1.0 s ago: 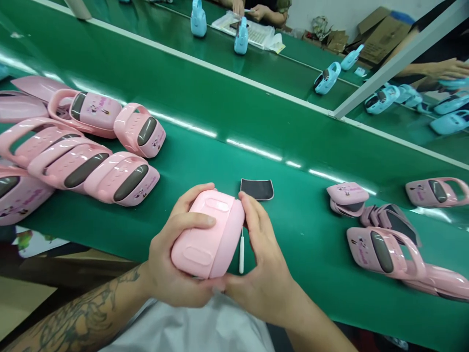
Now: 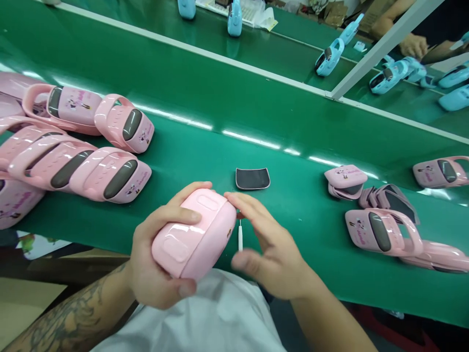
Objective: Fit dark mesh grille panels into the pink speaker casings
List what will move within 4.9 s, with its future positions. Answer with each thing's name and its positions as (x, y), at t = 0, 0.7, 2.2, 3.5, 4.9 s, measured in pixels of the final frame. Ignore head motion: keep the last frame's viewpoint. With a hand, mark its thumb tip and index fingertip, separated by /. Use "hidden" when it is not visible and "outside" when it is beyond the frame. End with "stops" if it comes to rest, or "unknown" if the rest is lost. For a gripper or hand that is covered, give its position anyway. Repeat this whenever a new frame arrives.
pink speaker casing with handle: (195, 236) (202, 257) (215, 225) (217, 241) (222, 200)
small white screwdriver: (240, 236) (240, 236) (240, 236) (240, 236) (278, 191)
left hand: (210, 307)/(203, 226) (212, 336)/(216, 255) (231, 263)/(225, 208) (222, 284)/(229, 214) (189, 207)/(209, 181)
right hand: (221, 266)/(224, 194) (239, 242)/(223, 200) (227, 253)/(238, 189) (214, 263)/(216, 218) (274, 197)/(274, 183)

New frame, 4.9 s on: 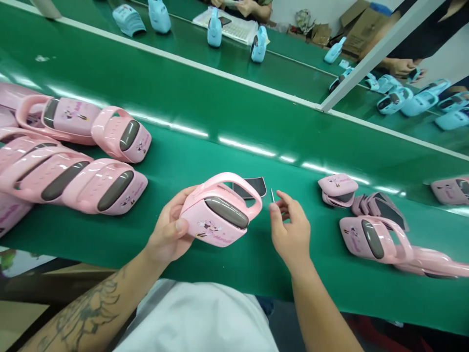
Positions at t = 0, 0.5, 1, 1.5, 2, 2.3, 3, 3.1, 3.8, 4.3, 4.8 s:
pink speaker casing with handle: (219, 211) (237, 217) (232, 214) (236, 218) (230, 221) (228, 225) (236, 229) (236, 230) (235, 221) (239, 220) (243, 220)
small white screwdriver: (274, 200) (276, 213) stops
left hand: (186, 220)/(207, 191) (231, 235)/(229, 191) (220, 220)/(228, 201) (226, 231)/(230, 206) (212, 231)/(224, 211) (215, 239)/(220, 218) (219, 231)/(229, 216) (219, 234)/(229, 216) (190, 188)/(227, 205) (184, 180)/(234, 197) (205, 211)/(231, 201)
right hand: (270, 206)/(271, 192) (252, 235)/(245, 202) (258, 230)/(244, 197) (258, 237)/(251, 200) (251, 247)/(244, 205) (254, 246)/(247, 207) (262, 238)/(244, 208) (261, 240)/(244, 208) (253, 237)/(247, 206) (276, 248)/(253, 200) (292, 206)/(254, 197)

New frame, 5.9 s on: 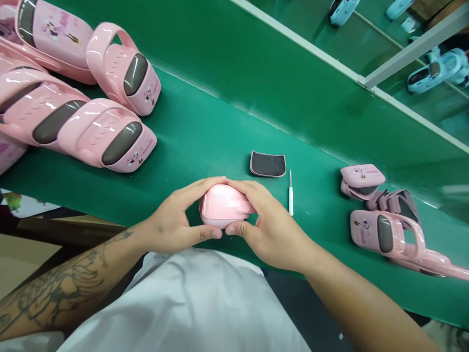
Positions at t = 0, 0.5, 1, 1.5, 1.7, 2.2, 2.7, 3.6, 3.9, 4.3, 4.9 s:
pink speaker casing with handle: (224, 206) (217, 203) (211, 205) (211, 206) (213, 207) (213, 204) (235, 204) (218, 206) (218, 210) (210, 212) (213, 203)
left hand: (222, 235)/(228, 179) (210, 226)/(218, 174) (187, 186)/(223, 175) (186, 172)/(218, 182) (193, 171)/(219, 184) (185, 170)/(221, 181) (209, 185)/(236, 177) (221, 235)/(225, 183) (223, 237)/(220, 184) (218, 238)/(216, 191) (222, 235)/(214, 179)
right hand: (225, 224)/(223, 184) (218, 217)/(216, 180) (200, 224)/(218, 187) (202, 222)/(204, 189) (206, 221)/(208, 187) (211, 220)/(216, 181) (228, 227)/(239, 180) (217, 226)/(231, 187) (216, 229)/(224, 190) (218, 229)/(211, 192) (221, 217)/(221, 183)

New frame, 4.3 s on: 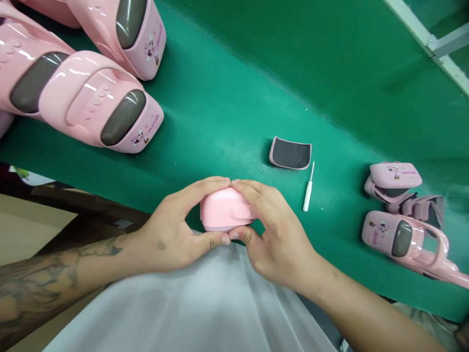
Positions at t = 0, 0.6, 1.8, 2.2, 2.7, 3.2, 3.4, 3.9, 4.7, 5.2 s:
pink speaker casing with handle: (226, 209) (230, 198) (319, 239) (343, 248) (338, 220) (354, 198) (338, 221) (341, 252) (306, 230) (295, 218)
left hand: (233, 238)/(234, 186) (236, 233)/(231, 171) (290, 233)/(307, 197) (294, 231)/(319, 205) (300, 230)/(328, 199) (263, 191)/(260, 153) (253, 166)/(269, 173) (265, 189)/(275, 177) (270, 238)/(251, 149) (268, 229)/(270, 186)
right hand: (233, 226)/(228, 188) (237, 216)/(242, 180) (347, 240)/(306, 186) (358, 232)/(306, 194) (350, 211)/(309, 196) (297, 214)/(317, 162) (279, 214)/(303, 167) (318, 223)/(331, 180) (288, 219)/(289, 178) (334, 214)/(283, 188)

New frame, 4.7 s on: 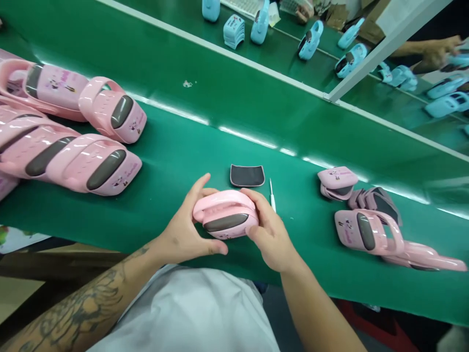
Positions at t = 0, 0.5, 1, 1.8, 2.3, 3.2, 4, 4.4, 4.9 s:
pink speaker casing with handle: (226, 215) (229, 209) (231, 194) (223, 178) (223, 172) (278, 102) (329, 108) stops
pink speaker casing with handle: (366, 232) (366, 232) (366, 232) (366, 232) (366, 232) (366, 232) (361, 220) (366, 219) (253, 182)
left hand: (227, 243)/(208, 175) (236, 242)/(232, 202) (236, 237)/(230, 199) (226, 223)/(218, 172) (205, 177)/(220, 172) (241, 191)/(243, 154) (238, 178)/(241, 155) (243, 168)/(246, 146) (232, 157)/(260, 165)
right hand: (240, 223)/(239, 191) (270, 209)/(240, 201) (277, 194)/(239, 194) (256, 196)/(238, 195) (255, 191)/(234, 200) (278, 109)/(283, 115) (378, 201)/(385, 193) (376, 212)/(359, 210) (279, 147)/(269, 134)

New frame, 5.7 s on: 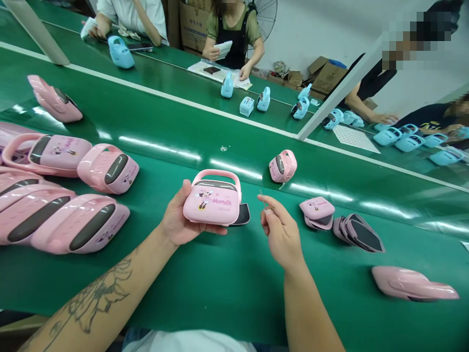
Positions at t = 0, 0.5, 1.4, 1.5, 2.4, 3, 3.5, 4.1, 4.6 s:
pink speaker casing with handle: (213, 201) (218, 203) (211, 205) (211, 206) (208, 215) (217, 204) (207, 205) (209, 206) (200, 270)
small white screwdriver: (266, 209) (257, 205) (259, 216) (261, 220) (260, 223) (259, 224) hidden hidden (276, 233)
left hand: (190, 178)/(224, 184) (200, 181)/(231, 189) (217, 227)/(215, 191) (218, 233)/(214, 191) (189, 193)/(225, 192) (201, 192)/(224, 179) (221, 231)/(218, 183) (219, 248)/(215, 183) (201, 310)/(207, 240)
right hand: (268, 210)/(258, 201) (245, 208)/(245, 204) (245, 212)/(245, 197) (244, 214)/(245, 199) (235, 247)/(238, 240) (242, 218)/(248, 200) unknown

